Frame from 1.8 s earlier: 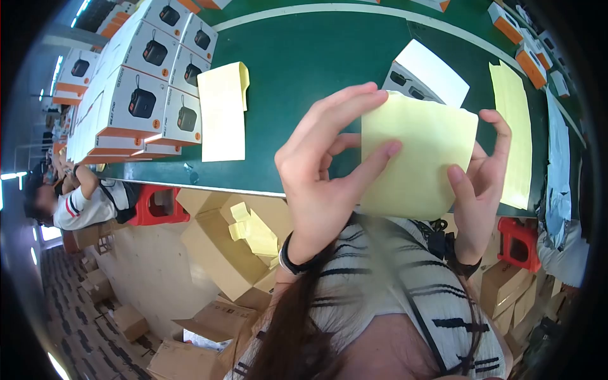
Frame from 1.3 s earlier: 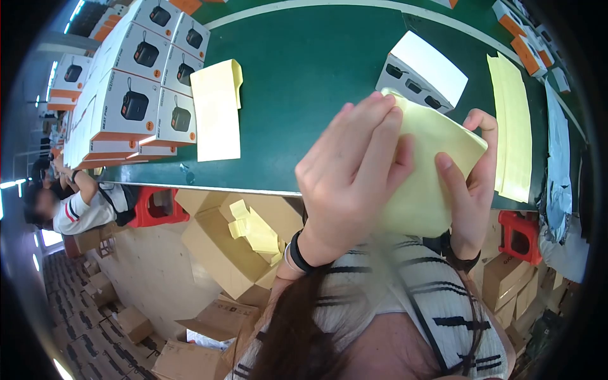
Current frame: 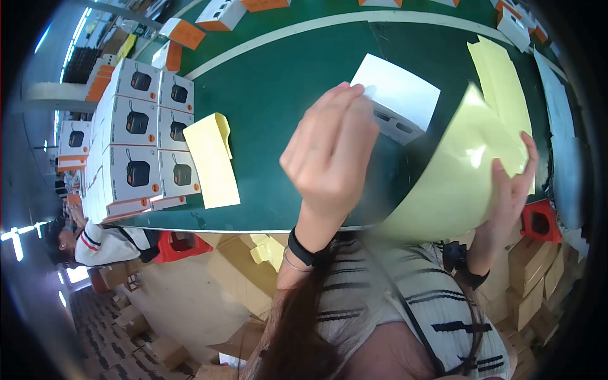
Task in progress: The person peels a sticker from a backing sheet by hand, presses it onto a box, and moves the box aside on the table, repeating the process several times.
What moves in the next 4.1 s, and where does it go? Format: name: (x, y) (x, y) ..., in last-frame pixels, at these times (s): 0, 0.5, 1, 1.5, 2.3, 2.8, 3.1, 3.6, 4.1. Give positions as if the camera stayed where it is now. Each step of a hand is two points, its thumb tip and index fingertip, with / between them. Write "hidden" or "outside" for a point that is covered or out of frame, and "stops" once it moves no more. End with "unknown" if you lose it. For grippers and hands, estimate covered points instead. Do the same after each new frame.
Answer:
yellow sticker backing sheet: (461, 176) (476, 172) (478, 169) (496, 179) (513, 148) (373, 175) (304, 220) (287, 159) (320, 151)
white and orange product box: (397, 98) (397, 98) (397, 98) (401, 87) outside stops
white and orange product box: hidden hidden hidden outside outside outside hidden (408, 170) (408, 170)
white and orange product box: (182, 33) (182, 33) (182, 33) (182, 33) (182, 33) (182, 33) (182, 33) (182, 33) outside
left hand: (355, 106)/(359, 98) (397, 123)/(398, 121) (385, 127)/(389, 110) (410, 110)/(416, 99) (467, 26)/(453, 1) (360, 152)/(341, 130) (253, 211)/(240, 198) (281, 172)/(256, 153) (290, 138)/(290, 128)
right hand: (498, 160)/(520, 131) (517, 156)/(533, 136) (519, 153)/(532, 128) (534, 166)/(551, 142) (540, 110)/(548, 90) outside unknown

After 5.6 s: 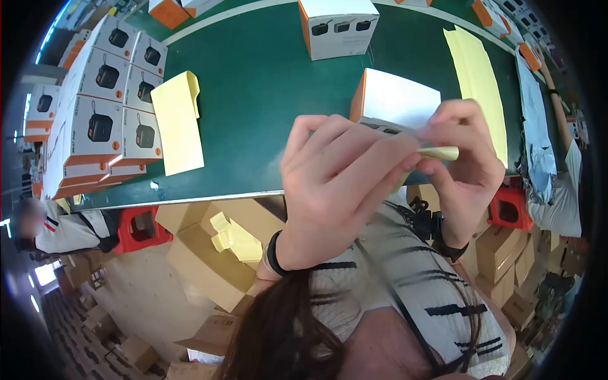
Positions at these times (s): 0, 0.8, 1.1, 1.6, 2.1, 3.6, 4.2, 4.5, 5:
yellow sticker backing sheet: (418, 163) (410, 175) (411, 176) (399, 184) (406, 171) hidden (357, 170) (358, 169) (341, 157)
white and orange product box: (395, 104) (395, 104) (395, 104) (395, 104) (395, 104) (395, 104) (395, 104) (399, 106) (441, 58)
right hand: (414, 152)/(427, 128) (420, 146)/(434, 126) (420, 146)/(430, 129) (430, 157)/(430, 125) (429, 157)/(428, 123) (410, 139)/(409, 127) (407, 137)/(418, 133) (405, 122)/(427, 108) (447, 71)/(442, 35)

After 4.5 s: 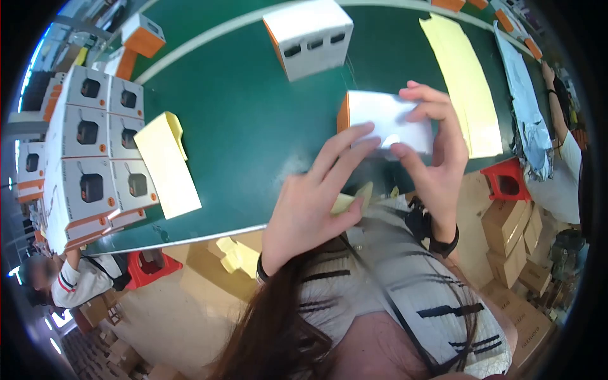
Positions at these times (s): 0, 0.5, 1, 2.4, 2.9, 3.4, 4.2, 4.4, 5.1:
yellow sticker backing sheet: (351, 200) (332, 195) (307, 162) (250, 173) (296, 242) (353, 245) (408, 168) (405, 147) (409, 165)
white and orange product box: (386, 125) (424, 64) outside hidden hidden hidden hidden hidden hidden
white and orange product box: (143, 35) (143, 35) (143, 35) (143, 35) (143, 35) (143, 35) (402, 76) stops
white and orange product box: hidden hidden hidden (188, 9) (270, 112) (285, 103) stops
left hand: (355, 200)/(375, 142) (328, 161)/(318, 120) (237, 152)/(206, 138) (187, 162)/(175, 151) (240, 201)/(178, 173) (333, 211)/(247, 186) (390, 126)/(372, 77) (376, 107)/(374, 82) (407, 136)/(402, 102)
right hand: (393, 146)/(414, 128) (432, 79)/(423, 39) outside outside (294, 110)/(244, 81) (388, 187)/(377, 176) (419, 134)/(425, 124) (441, 132)/(453, 119) (425, 94)/(439, 80)

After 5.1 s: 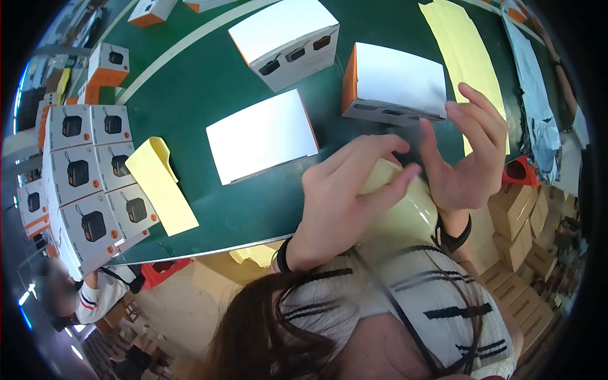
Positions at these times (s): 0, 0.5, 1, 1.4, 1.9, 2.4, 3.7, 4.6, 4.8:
yellow sticker backing sheet: (399, 209) (398, 215) (400, 220) (397, 204) (392, 214) (388, 218) (300, 191) (372, 186) (370, 188)
white and orange product box: (108, 65) (108, 65) (108, 65) (108, 65) (108, 65) (108, 65) outside (412, 131) (412, 131)
left hand: (400, 170)/(396, 134) (394, 168)/(389, 155) (390, 176)/(395, 167) (381, 153)/(384, 121) (371, 156)/(384, 92) (370, 159)/(387, 91) (218, 247)/(170, 226) (348, 219)/(331, 197) (344, 216)/(334, 199)
right hand: (426, 116)/(445, 107) (419, 143)/(448, 154) (427, 163)/(418, 141) (436, 130)/(442, 123) (421, 125)/(424, 116) (409, 106)/(420, 73) outside (377, 220)/(378, 197) (368, 199)/(370, 188)

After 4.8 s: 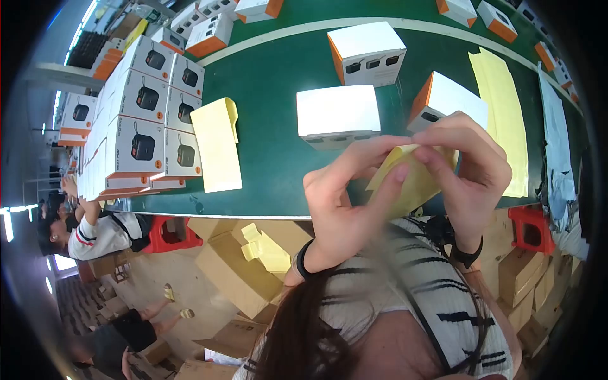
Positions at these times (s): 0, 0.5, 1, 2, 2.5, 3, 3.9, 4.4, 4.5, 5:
yellow sticker backing sheet: (409, 180) (417, 191) (342, 193) (342, 193) (342, 193) (342, 193) (329, 204) (322, 210) (320, 208) (315, 196)
white and orange product box: (447, 103) (447, 103) (454, 107) (448, 105) (448, 105) (448, 105) (455, 2) outside outside hidden
white and orange product box: hidden hidden hidden hidden hidden hidden outside outside outside (451, 68)
left hand: (398, 162)/(396, 142) (406, 154)/(405, 157) (427, 171)/(426, 163) (430, 161)/(444, 136) (429, 161)/(422, 160) (430, 162)/(422, 163) (326, 177)/(330, 174) (275, 179)/(285, 184) (271, 177)/(282, 182) (268, 165)/(275, 169)
right hand: (416, 154)/(421, 136) (424, 161)/(436, 152) (477, 136)/(483, 135) (466, 130)/(473, 122) (453, 133)/(456, 130) (456, 128)/(460, 118) outside outside outside outside

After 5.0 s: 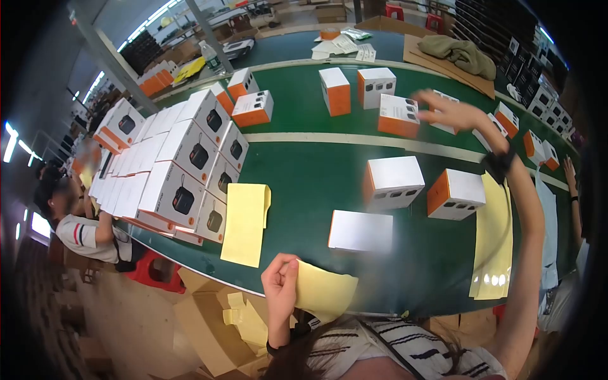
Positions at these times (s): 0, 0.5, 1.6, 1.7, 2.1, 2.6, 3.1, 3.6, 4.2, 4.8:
yellow sticker backing sheet: (323, 290) (304, 288) (397, 282) (408, 288) (408, 302) (417, 304) (415, 303) (411, 302) (404, 307) (398, 307)
white and orange product box: (376, 87) (385, 77) (323, 192) stops
left hand: (295, 260)/(300, 263) (273, 261)/(279, 264) (386, 278)/(396, 257) (403, 290)/(416, 267) (409, 292)/(417, 278) (416, 287)/(421, 282) (418, 284)/(421, 281) (414, 290)/(421, 284) (399, 291)/(410, 282) (392, 290)/(400, 277)
right hand: (419, 120)/(414, 102) (385, 83)/(384, 56) (405, 292)/(443, 242) (411, 297)/(447, 253) (426, 285)/(437, 277) (430, 287)/(439, 282) (433, 285)/(445, 280) (430, 288)/(437, 277) (420, 286)/(428, 274) (409, 284)/(417, 272)

